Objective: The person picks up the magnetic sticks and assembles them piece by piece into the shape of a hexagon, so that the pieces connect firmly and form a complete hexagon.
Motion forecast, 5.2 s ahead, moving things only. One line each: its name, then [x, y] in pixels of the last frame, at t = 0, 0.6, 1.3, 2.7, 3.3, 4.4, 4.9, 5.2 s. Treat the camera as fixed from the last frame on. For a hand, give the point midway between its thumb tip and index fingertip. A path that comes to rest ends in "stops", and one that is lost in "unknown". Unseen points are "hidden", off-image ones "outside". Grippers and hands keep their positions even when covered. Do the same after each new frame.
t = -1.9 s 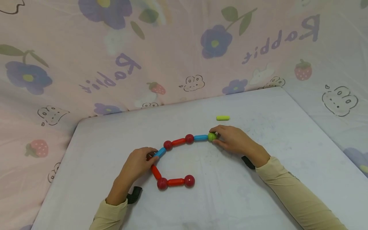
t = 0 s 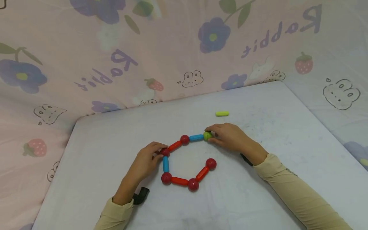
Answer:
green magnetic ball: [208, 136] [206, 138] [191, 129] stops
yellow-green magnetic stick: [222, 114] [222, 114] [222, 114] [222, 115] [221, 117] [211, 123] [206, 126] [203, 128]
right hand: [210, 138] [208, 139] [205, 147] [226, 116] [225, 119] [215, 125] [210, 128] [207, 130]

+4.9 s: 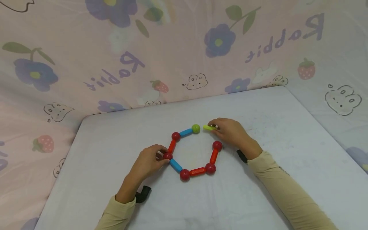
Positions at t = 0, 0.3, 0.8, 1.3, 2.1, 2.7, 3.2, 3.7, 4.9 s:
yellow-green magnetic stick: [209, 128] [207, 130] [206, 130] stops
left hand: [169, 158] [169, 158] [169, 158] [169, 158] [171, 161] [173, 150] [186, 133] [188, 135] [197, 130]
right hand: [213, 130] [211, 132] [209, 133] [208, 133] [208, 134] [214, 137] [220, 145] [220, 144] [220, 139]

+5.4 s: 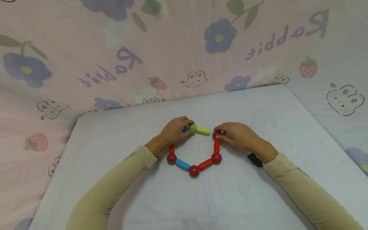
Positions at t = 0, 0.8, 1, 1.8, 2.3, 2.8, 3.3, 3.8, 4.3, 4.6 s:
red and blue magnetic stick-and-ball chain: [182, 165] [183, 164] [183, 164] [184, 161] [178, 157] [173, 154] [173, 151] stops
left hand: [196, 129] [196, 128] [196, 128] [178, 157] [171, 153] [166, 149] [167, 146] stops

